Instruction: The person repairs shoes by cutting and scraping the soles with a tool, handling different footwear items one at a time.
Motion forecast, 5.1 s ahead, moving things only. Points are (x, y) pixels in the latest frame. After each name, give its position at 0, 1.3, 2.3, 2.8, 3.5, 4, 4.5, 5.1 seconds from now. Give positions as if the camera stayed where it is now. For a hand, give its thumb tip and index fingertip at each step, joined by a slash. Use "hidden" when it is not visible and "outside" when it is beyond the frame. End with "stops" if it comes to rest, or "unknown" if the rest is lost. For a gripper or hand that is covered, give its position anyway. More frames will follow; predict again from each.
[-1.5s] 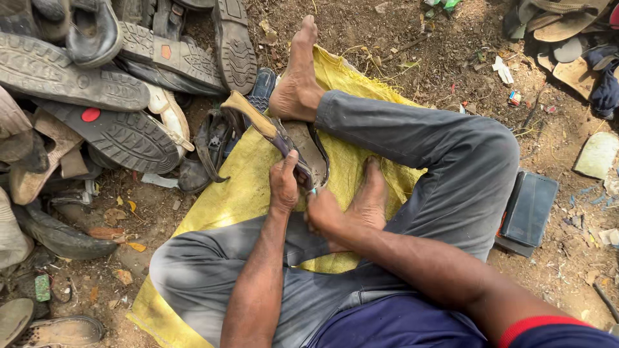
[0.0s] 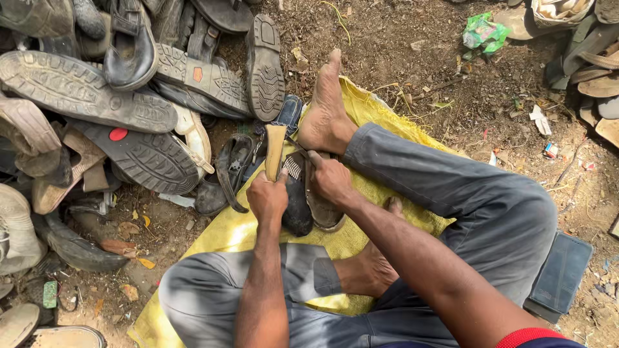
teal-handled knife: (303, 152) (292, 198) (332, 189) (352, 185) (360, 183) (419, 127) (454, 109) (333, 182)
black shoe with tan sole: (285, 179) (270, 204) hidden hidden hidden hidden hidden hidden
brown shoe sole with pale rim: (325, 201) (325, 201) (325, 201) (325, 201) (325, 201) (325, 201) (312, 187) hidden
brown insole: (325, 205) (325, 205) (325, 205) (325, 205) (307, 184) (404, 155) hidden hidden
left hand: (287, 170)/(276, 180) (265, 208)/(261, 214) (327, 191)/(312, 185) (317, 184)/(297, 171) (299, 201)/(297, 200) (338, 244)/(313, 227) (297, 195)/(293, 207) (210, 191)/(190, 180)
right hand: (319, 168)/(312, 154) (308, 211)/(305, 210) (464, 111)/(455, 102) (357, 190)/(358, 188) (353, 195)/(358, 189) (416, 156)/(418, 146) (429, 137)/(431, 136) (337, 191)/(337, 201)

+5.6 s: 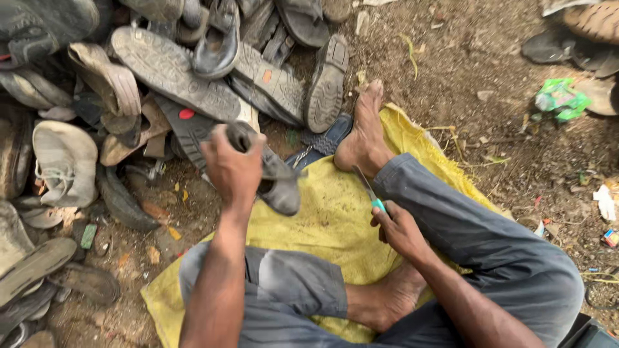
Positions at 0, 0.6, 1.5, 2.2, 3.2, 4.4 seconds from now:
teal-handled knife: (375, 200) (370, 215) (365, 220) (340, 208) (328, 234) (343, 271)
black strapped sandal: (264, 172) (303, 222) (319, 196) (332, 190) (324, 190) (352, 210)
left hand: (267, 154)/(239, 141) (280, 217)/(278, 208) (331, 199)/(321, 190) (324, 204)/(322, 200) (321, 200)/(314, 197) (356, 215)/(357, 211)
right hand: (374, 210)/(376, 224) (370, 222)/(372, 230) (367, 232)/(367, 233) (340, 214)/(348, 217) (326, 234)/(327, 245) (338, 271)/(336, 287)

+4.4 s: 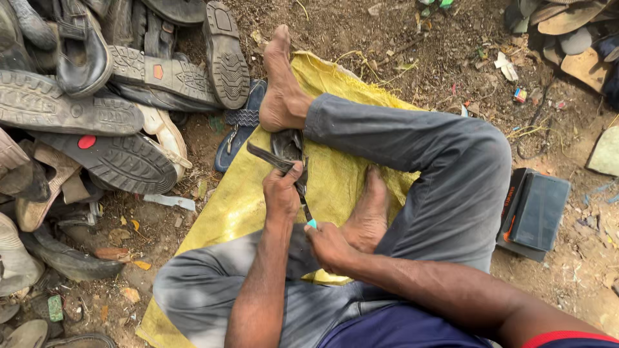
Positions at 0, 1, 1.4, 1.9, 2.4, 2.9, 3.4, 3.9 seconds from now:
teal-handled knife: (310, 220) (320, 187) (321, 194) (315, 199) (323, 197) (318, 166) (307, 179) (300, 185)
black strapped sandal: (287, 160) (303, 150) (308, 147) (302, 144) (311, 146) (279, 158) (264, 168) (264, 174)
left hand: (297, 164)/(297, 161) (321, 158)/(317, 155) (320, 151)/(318, 150) (309, 146)/(309, 145) (303, 167)/(306, 167) (304, 154)/(296, 157) (285, 151)/(277, 160) (273, 153)/(269, 165)
right hand: (306, 223)/(311, 238) (319, 189)/(320, 195) (315, 198)/(318, 204) (310, 199)/(311, 207) (318, 201)/(318, 210) (316, 171)/(319, 184) (303, 184)/(311, 192) (298, 191)/(308, 200)

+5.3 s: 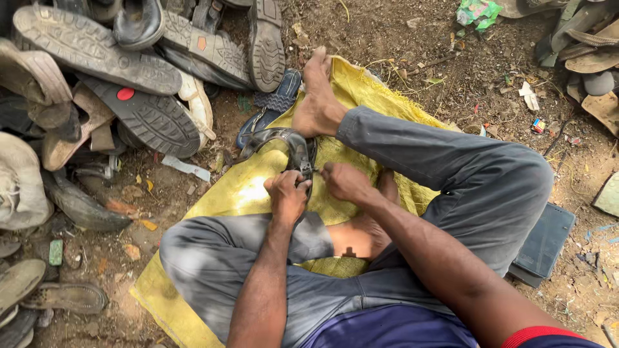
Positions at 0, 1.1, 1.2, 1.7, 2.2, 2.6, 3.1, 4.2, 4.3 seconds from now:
teal-handled knife: (320, 171) (341, 212) (343, 216) (337, 224) (353, 193) (344, 181) (325, 168) (361, 171) (352, 159)
black strapped sandal: (290, 159) (305, 175) (313, 175) (311, 177) (302, 171) (294, 140) (289, 143) (258, 197) (256, 178)
left hand: (309, 182)/(300, 181) (316, 174)/(315, 172) (321, 174)/(319, 173) (303, 170)/(311, 176) (309, 179)/(299, 174) (301, 149)/(292, 159) (298, 154)/(297, 164) (265, 200)/(260, 208) (274, 166)/(255, 169)
right hand: (320, 173)/(328, 178) (333, 222)/(336, 228) (337, 213)/(342, 221) (335, 224)/(342, 228) (349, 204)/(350, 210) (347, 188)/(340, 176) (332, 175)/(315, 161) (367, 180)/(353, 167) (356, 168)/(346, 154)

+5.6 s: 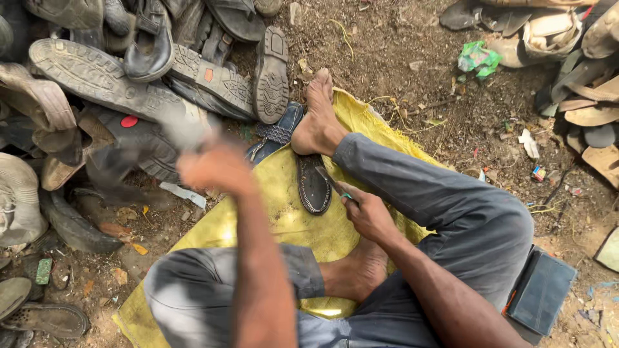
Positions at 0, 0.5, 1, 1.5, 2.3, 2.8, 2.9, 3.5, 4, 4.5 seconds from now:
teal-handled knife: (343, 193) (354, 181) (359, 182) (340, 198) (314, 200) (314, 200) (314, 200) (308, 196) (301, 198) (306, 194)
black stitched sandal sole: (313, 183) (312, 182) (198, 236) hidden hidden hidden hidden hidden hidden hidden
blue flip-flop: (275, 133) (275, 133) (275, 133) (271, 134) (289, 184) (272, 194) (259, 197) (250, 210) (253, 211) (257, 209)
left hand: (255, 127)/(231, 123) (312, 187)/(294, 194) (183, 258)/(188, 250) (281, 135)/(283, 121) (244, 180)/(250, 190) (271, 192)/(266, 177) (251, 192)/(245, 173) (244, 197)/(243, 191) (253, 205)/(251, 196) (257, 203)/(254, 194)
right hand: (344, 199)/(338, 184) (355, 186)/(353, 167) (360, 190)/(356, 170) (342, 203)/(336, 185) (322, 180)/(322, 167) (313, 186)/(310, 180) (316, 202)/(314, 194) (305, 194)/(297, 185) (277, 203)/(265, 189) (276, 201)/(263, 187)

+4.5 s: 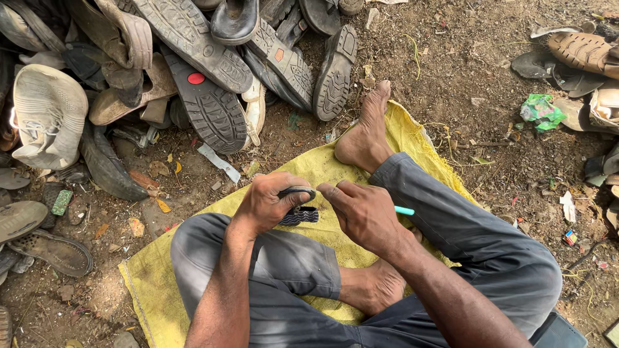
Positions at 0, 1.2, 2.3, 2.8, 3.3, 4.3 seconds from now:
teal-handled knife: (363, 202) (371, 203) (355, 191) (353, 189) (355, 190) (346, 199)
blue flip-flop: (297, 203) (304, 205) (297, 201) (297, 201) (298, 202) (284, 209)
left hand: (310, 197)/(308, 188) (313, 180)/(314, 179) (296, 168)/(299, 172) (296, 168)/(299, 175) (298, 168)/(300, 175) (294, 167)/(294, 164)
right hand: (330, 201)/(321, 184) (332, 203)/(324, 179) (322, 184)/(312, 170) (322, 183)/(311, 169) (323, 183)/(312, 170) (309, 196)/(305, 170)

